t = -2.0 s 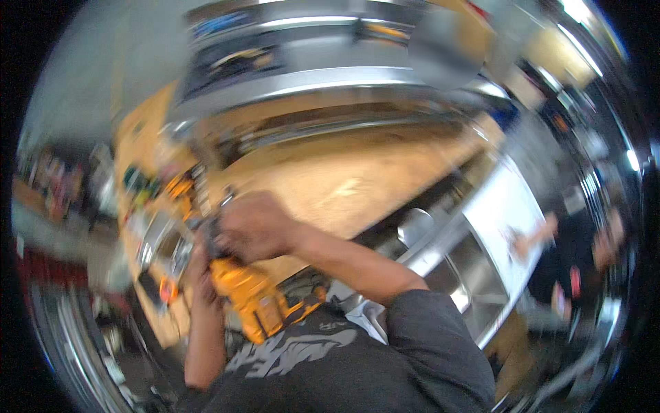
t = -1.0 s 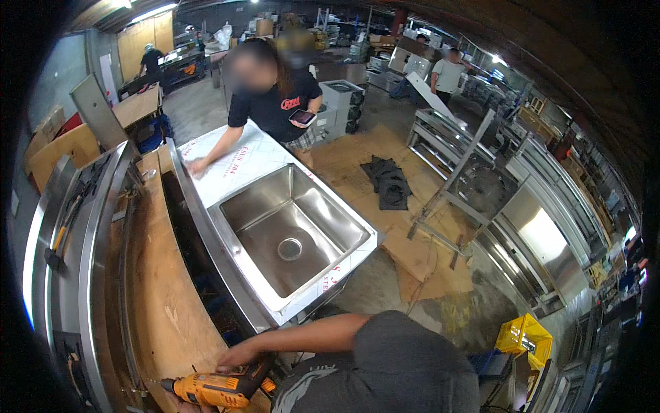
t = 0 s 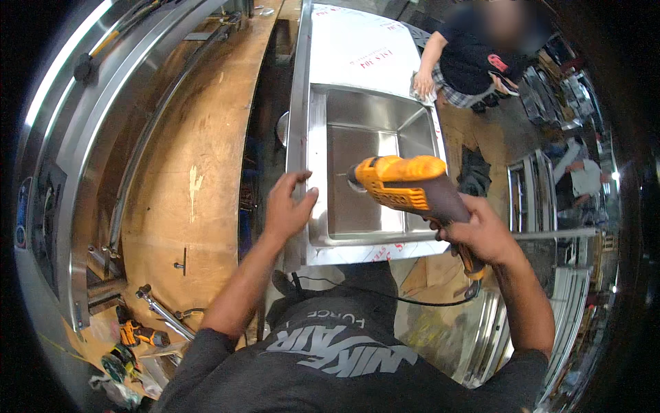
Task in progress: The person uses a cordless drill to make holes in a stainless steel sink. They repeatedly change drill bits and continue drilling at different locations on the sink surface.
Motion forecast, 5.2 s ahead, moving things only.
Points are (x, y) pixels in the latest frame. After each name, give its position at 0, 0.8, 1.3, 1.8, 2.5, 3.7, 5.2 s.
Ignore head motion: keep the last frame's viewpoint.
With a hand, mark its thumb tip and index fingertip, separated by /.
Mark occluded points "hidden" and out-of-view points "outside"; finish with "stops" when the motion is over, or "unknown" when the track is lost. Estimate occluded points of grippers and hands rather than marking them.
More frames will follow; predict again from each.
orange corded drill: (415, 189) (358, 109) (352, 105) (360, 111) (341, 123) (353, 130) (332, 133)
left hand: (317, 189)/(308, 173) (335, 98)/(344, 98) (333, 96)/(343, 96) (355, 107)/(349, 101) (354, 113)/(345, 97) (363, 116)/(362, 99) (330, 117)/(329, 103)
right hand: (441, 235)/(436, 217) (374, 120)/(378, 125) (373, 118)/(376, 123) (389, 128)/(382, 118) (395, 116)/(359, 94) (409, 122)/(378, 101) (388, 128)/(361, 107)

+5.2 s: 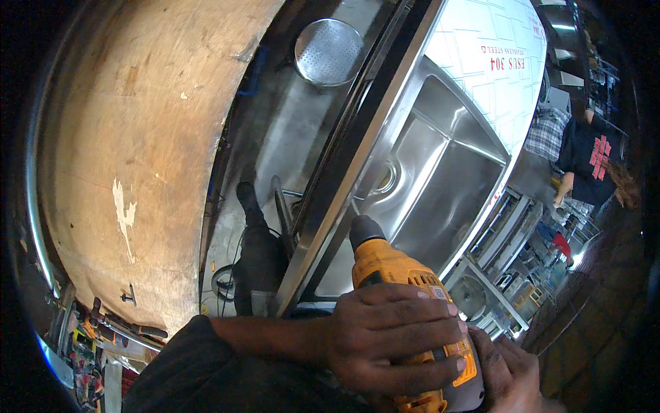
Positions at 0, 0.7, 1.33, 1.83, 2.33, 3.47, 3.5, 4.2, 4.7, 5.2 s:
orange corded drill: (412, 310) (422, 308) (435, 302) (427, 293) (398, 303) (413, 301) (412, 298) (427, 295) (407, 356) outside
steel twist drill bit: (355, 206) (356, 207) (359, 207) (360, 206) (356, 209) (363, 212) (361, 211) (356, 241) (428, 255) outside
left hand: (430, 377)/(454, 358) (437, 363)/(462, 350) (458, 378)/(489, 339) (461, 391)/(493, 337) (430, 395)/(460, 359) (451, 403)/(476, 386) (451, 406)/(476, 388) (477, 365)/(485, 349) (378, 385)/(381, 355) outside
right hand: (462, 397)/(480, 320) (466, 396)/(488, 308) (469, 385)/(499, 295) (462, 382)/(482, 311) (415, 392)/(436, 344) (441, 397)/(460, 329) (441, 396)/(461, 326) (458, 366)/(466, 322) (384, 394)/(403, 379) (330, 393)/(337, 405)

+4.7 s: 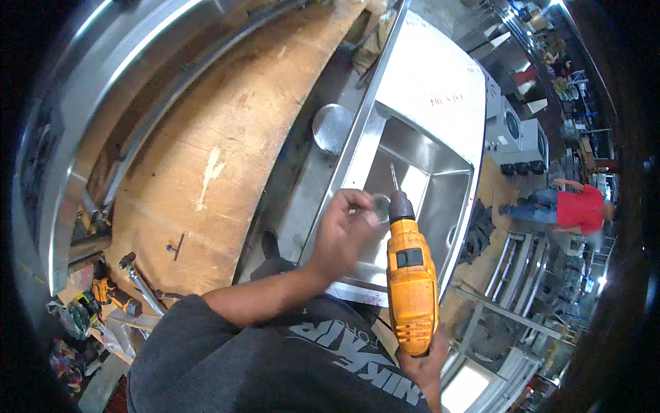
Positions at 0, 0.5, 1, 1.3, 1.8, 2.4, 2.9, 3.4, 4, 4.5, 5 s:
orange corded drill: (412, 284) (317, 324) (216, 405) (181, 388) (170, 369) (187, 355) (187, 314) (196, 292) (202, 273) (199, 279) (173, 300)
T-shaped chuck key: (176, 247) (176, 247) (172, 250) (160, 272) (135, 326) (158, 304) (151, 266) (157, 229) (160, 224) (161, 225) (167, 219)
steel twist drill bit: (394, 177) (209, 258) (139, 365) (108, 354) (105, 322) (124, 290) (136, 238) (144, 219) (151, 199) (147, 207) hidden
left hand: (374, 216)/(373, 201) (262, 295)/(265, 274) (191, 396)/(172, 369) (153, 393)/(142, 363) (123, 352)/(132, 328) (145, 321)/(148, 310) (145, 261)/(154, 253) (152, 235)/(161, 230) (159, 212)/(165, 211) (154, 217)/(160, 214) (121, 229)/(128, 229)
right hand: (403, 342)/(417, 317) (347, 356)/(353, 332) (190, 272)/(178, 262) (186, 242)/(183, 234) (132, 333)/(130, 326) (144, 296)/(153, 306) (160, 279)/(149, 278) (152, 250)/(165, 246) (159, 239)/(154, 225) (155, 236)/(143, 221) (167, 231)/(147, 213)

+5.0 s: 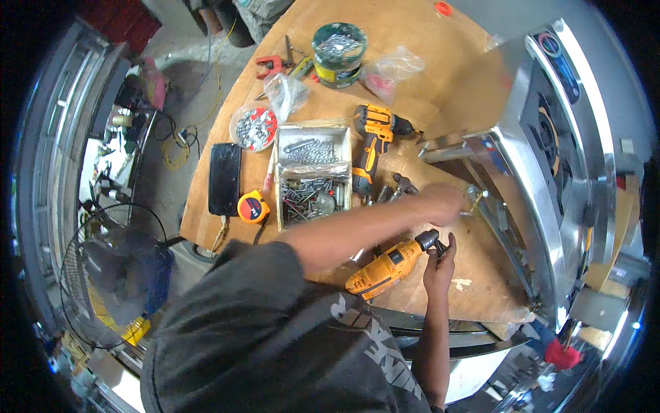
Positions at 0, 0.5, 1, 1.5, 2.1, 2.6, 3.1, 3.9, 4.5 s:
T-shaped chuck key: (440, 249) (435, 244) (430, 242) (432, 242) (433, 245) (434, 243) (432, 242) (429, 242) (426, 242)
steel twist drill bit: hidden hidden hidden hidden hidden (310, 161) (322, 165) (434, 205) (436, 207)
left hand: (454, 212)/(444, 209) (305, 190)/(301, 185) (316, 191)/(317, 180) (318, 207)/(319, 192) (315, 219)/(320, 213) (292, 145)/(298, 145) (306, 151)/(318, 153) (434, 208)/(432, 210) (435, 209)/(434, 211)
right hand: (435, 253)/(453, 235) (429, 247)/(441, 230) (424, 245)/(438, 227) (425, 246)/(439, 227) (427, 248)/(439, 228) (426, 247)/(439, 227) (424, 244)/(438, 227) (420, 240)/(427, 226) (421, 240)/(428, 239)

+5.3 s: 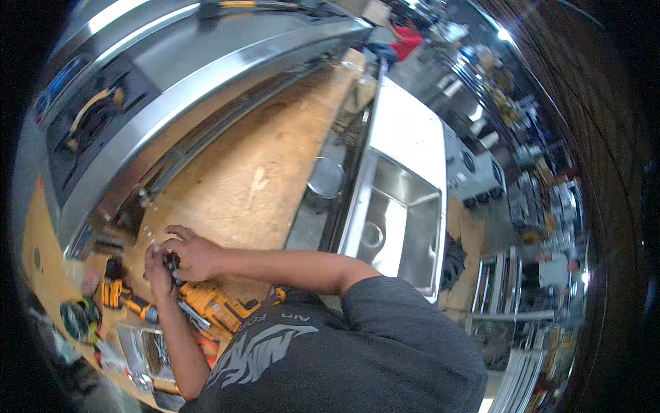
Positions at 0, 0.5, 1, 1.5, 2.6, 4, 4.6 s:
T-shaped chuck key: (173, 259) (184, 257) (195, 255) (187, 269) (176, 271) (181, 275) (197, 279)
steel twist drill bit: (151, 239) (158, 235) (164, 231) (162, 231) (161, 246) (161, 245) (161, 252)
left hand: (156, 246)/(161, 246) (168, 253)/(168, 247) (170, 237)/(175, 237) (171, 240)/(179, 239) (169, 253)/(181, 250) (172, 256)/(180, 250) (167, 261)/(180, 260)
right hand: (180, 267)/(170, 250) (181, 275)/(169, 276) (191, 256)/(184, 238) (182, 263)/(170, 256) (181, 271)/(176, 273) (195, 271)/(176, 272) (201, 280)/(191, 269)

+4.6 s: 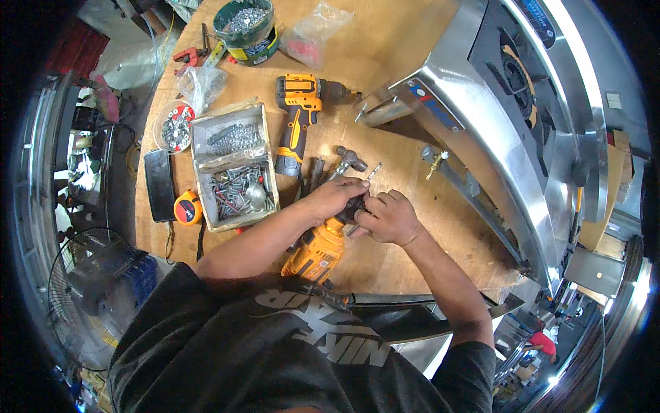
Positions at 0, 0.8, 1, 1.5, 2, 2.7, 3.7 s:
orange corded drill: (318, 251) (318, 251) (315, 252) (311, 255) (315, 255) (309, 352) (293, 279)
T-shaped chuck key: (356, 227) (343, 216) (342, 211) hidden hidden (343, 354) (334, 291)
steel twist drill bit: (373, 172) (364, 171) (363, 170) (358, 168) (367, 170) (374, 282) (316, 201)
left hand: (366, 184)/(367, 198) (358, 181)/(358, 197) (356, 182)/(354, 199) (354, 181)/(355, 192) (344, 204)/(348, 196) (337, 358)/(362, 294) (316, 204)/(314, 228)
right hand: (355, 233)/(367, 220) (330, 216)/(346, 215) (336, 207)/(346, 212) (345, 193)/(345, 202) (351, 212)/(356, 206) (333, 368)/(344, 337) (342, 297)/(348, 292)

